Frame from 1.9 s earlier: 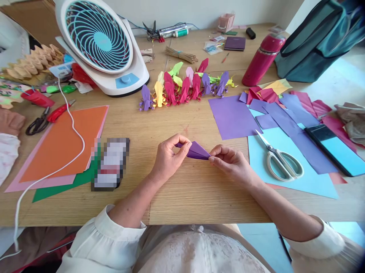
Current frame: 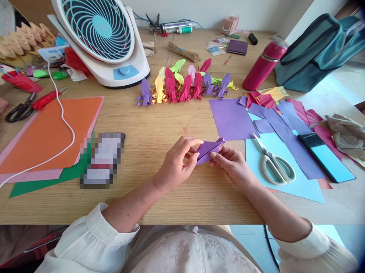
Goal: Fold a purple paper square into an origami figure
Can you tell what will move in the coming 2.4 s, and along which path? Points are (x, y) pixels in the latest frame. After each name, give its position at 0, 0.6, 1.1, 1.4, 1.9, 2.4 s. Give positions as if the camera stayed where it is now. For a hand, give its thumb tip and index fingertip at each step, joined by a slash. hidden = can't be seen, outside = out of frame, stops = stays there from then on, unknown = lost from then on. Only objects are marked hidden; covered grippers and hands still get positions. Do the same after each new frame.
folded purple origami paper: (208, 150) (208, 149) (206, 148) (203, 152) (199, 156) (199, 157)
left hand: (196, 154)/(204, 146) (197, 152)/(200, 149) (195, 153)/(198, 151) (189, 147)/(192, 150) (187, 141)/(186, 143) (195, 147)/(196, 141)
right hand: (211, 154)/(212, 156) (214, 153)/(215, 155) (211, 154)/(212, 155) (209, 153)/(210, 153) (206, 159)/(211, 135) (203, 165)/(210, 137)

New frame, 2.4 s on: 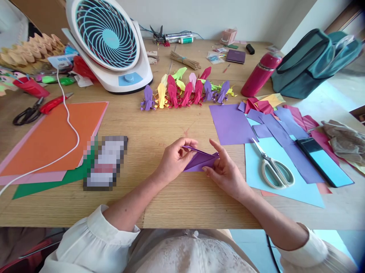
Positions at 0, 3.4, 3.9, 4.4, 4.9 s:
folded purple origami paper: (200, 160) (201, 151) (200, 153) (199, 155) (202, 157)
left hand: (196, 150)/(198, 145) (213, 194)/(218, 177) (208, 163)/(199, 147) (193, 157)/(195, 150) (194, 158)/(198, 154)
right hand: (204, 168)/(210, 141) (211, 153)/(208, 153) (212, 153)/(208, 153) (206, 158)/(207, 159) (206, 157)/(213, 158)

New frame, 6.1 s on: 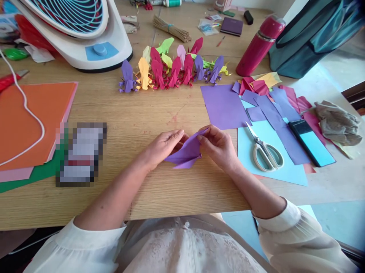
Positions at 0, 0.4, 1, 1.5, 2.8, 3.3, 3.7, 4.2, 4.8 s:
folded purple origami paper: (188, 151) (188, 154) (186, 160) (188, 163) (186, 164) (189, 168) (188, 169) (189, 170) (195, 154)
left hand: (187, 130)/(192, 144) (201, 136)/(207, 140) (201, 137)/(206, 152) (204, 139)/(205, 151) (204, 141)/(201, 151) (206, 143)/(205, 151) (205, 143)/(203, 154) (206, 145)/(206, 152) (200, 137)/(203, 140)
right hand: (198, 137)/(200, 140) (198, 139)/(202, 142) (203, 133)/(204, 136) (205, 131)/(205, 136) (203, 134)/(201, 136) (204, 136)/(205, 140) (201, 139)/(202, 145) (202, 138)/(205, 143) (209, 131)/(211, 136)

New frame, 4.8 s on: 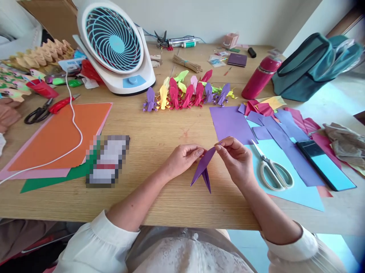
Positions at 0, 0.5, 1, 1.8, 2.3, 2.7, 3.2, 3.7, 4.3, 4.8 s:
folded purple origami paper: (204, 165) (211, 157) (206, 152) (202, 156) (201, 157) (204, 156) (202, 157) (200, 153) (203, 151) (206, 149)
left hand: (208, 150)/(211, 154) (212, 157)/(213, 139) (209, 156)/(211, 141) (207, 151)/(209, 144) (206, 150)/(208, 145) (208, 154)/(212, 146) (204, 149)/(207, 144) (204, 148)/(206, 142) (204, 149)/(205, 148) (205, 149)/(207, 152)
right hand: (216, 146)/(218, 151) (229, 146)/(230, 150) (227, 148)/(227, 150) (219, 157)/(218, 156) (216, 159)/(214, 157) (222, 153)/(222, 151) (212, 162)/(208, 160) (206, 166)/(198, 164) (200, 167)/(194, 167) (200, 165)/(194, 168)

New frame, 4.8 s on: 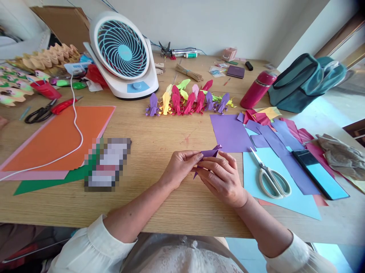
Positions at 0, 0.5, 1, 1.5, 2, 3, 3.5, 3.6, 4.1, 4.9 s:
folded purple origami paper: (208, 155) (204, 165) (205, 161) (206, 156) (204, 158) (201, 158) (200, 161) (200, 162) (202, 161) (204, 159)
left hand: (207, 155)/(208, 158) (205, 160)/(211, 160) (205, 161)/(204, 160) (202, 153)/(197, 151) (200, 154)/(197, 152) (193, 146)/(199, 149) (193, 151)/(196, 151) (192, 152)/(195, 152) (191, 151)/(193, 155) (195, 153)/(197, 153)
right hand: (202, 171)/(196, 173) (211, 160)/(209, 158) (216, 157)/(214, 160) (223, 156)/(222, 158) (219, 157)/(218, 159) (216, 160)/(215, 160) (217, 161)/(213, 161) (217, 161)/(213, 161) (214, 158)/(210, 157) (217, 157)/(214, 160)

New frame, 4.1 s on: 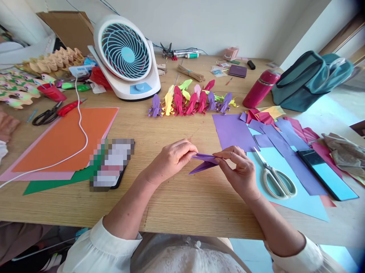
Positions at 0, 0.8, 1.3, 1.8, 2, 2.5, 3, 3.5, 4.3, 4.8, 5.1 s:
left hand: (194, 151)/(197, 155) (198, 154)/(201, 153) (199, 154)/(200, 154) (205, 156)/(204, 154) (206, 156)/(205, 155) (208, 160)/(209, 158) (208, 159)/(210, 160) (204, 158)/(207, 160) (203, 154)/(203, 160) (207, 160)/(205, 166) (204, 159)/(203, 164)
right hand: (218, 158)/(214, 157) (221, 157)/(218, 160) (219, 158)/(216, 159) (214, 160)/(212, 159) (213, 160)/(210, 159) (211, 161)/(209, 160) (210, 160)/(209, 162) (212, 159)/(210, 161) (217, 157)/(215, 158) (212, 161)/(210, 164) (217, 157)/(217, 162)

